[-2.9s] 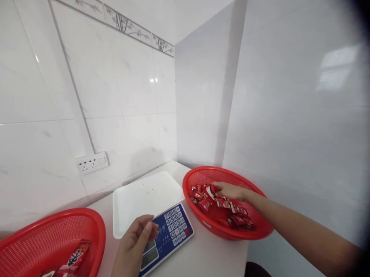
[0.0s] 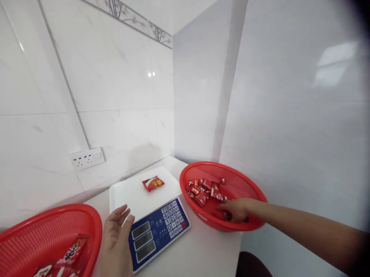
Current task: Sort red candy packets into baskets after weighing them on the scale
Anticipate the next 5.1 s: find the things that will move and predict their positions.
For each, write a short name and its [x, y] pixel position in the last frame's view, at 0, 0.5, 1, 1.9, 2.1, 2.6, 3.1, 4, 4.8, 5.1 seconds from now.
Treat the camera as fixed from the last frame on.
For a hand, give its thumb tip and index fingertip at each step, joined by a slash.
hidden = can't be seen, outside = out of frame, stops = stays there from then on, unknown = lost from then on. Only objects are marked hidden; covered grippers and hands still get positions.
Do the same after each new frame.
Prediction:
dark red candy packet with white label: hidden hidden hidden [159, 218] [152, 217] [158, 216] [141, 198] stops
red candy packet with pale gold label: hidden hidden hidden [178, 232] [181, 232] [181, 224] [165, 196] [157, 212] [154, 194] [154, 194]
left hand: [132, 212]/[124, 206] [131, 214]/[126, 207] [134, 212]/[129, 208] [156, 218]/[159, 218] [145, 214]/[148, 215] [148, 216]/[151, 225] [131, 212]/[128, 205] [150, 218]/[155, 226] [141, 216]/[136, 209] [146, 217]/[141, 209]
right hand: [234, 223]/[224, 214] [221, 211]/[213, 203] [214, 205]/[207, 203] [157, 229]/[155, 219] [157, 229]/[157, 220] [158, 213]/[165, 216] [155, 187]/[155, 186] [151, 205]/[151, 198] unknown

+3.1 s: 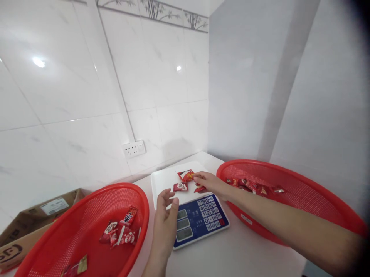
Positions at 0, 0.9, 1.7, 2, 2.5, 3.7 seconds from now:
red candy packet with pale gold label: [201, 189] [193, 202] [190, 185] stops
red candy packet with white ends: hidden hidden hidden hidden [252, 184] [228, 268]
left hand: [175, 196]/[170, 190] [191, 205]/[196, 214] [183, 201]/[177, 194] [188, 203]/[180, 196] [194, 206]/[190, 203] [229, 264]/[229, 276]
right hand: [193, 178]/[192, 178] [191, 194]/[189, 188] unknown

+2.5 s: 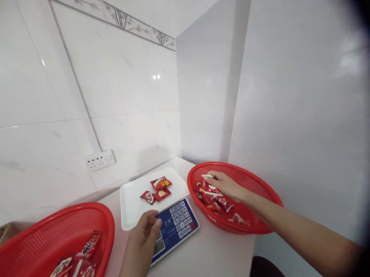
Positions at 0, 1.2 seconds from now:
red candy packet with white ends: [212, 185] [195, 275]
left hand: [160, 218]/[158, 215] [195, 271]/outside
right hand: [203, 178]/[209, 184] [198, 254]/[203, 268]

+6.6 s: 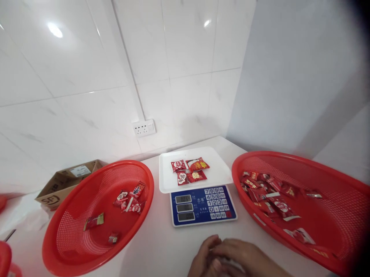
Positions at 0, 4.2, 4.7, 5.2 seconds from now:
red candy packet with gold lettering: hidden [252, 153] [192, 161] [190, 165]
right hand: [222, 253]/[210, 245] [247, 157]/[242, 152] [193, 166]/[188, 158] [208, 151]/[206, 151]

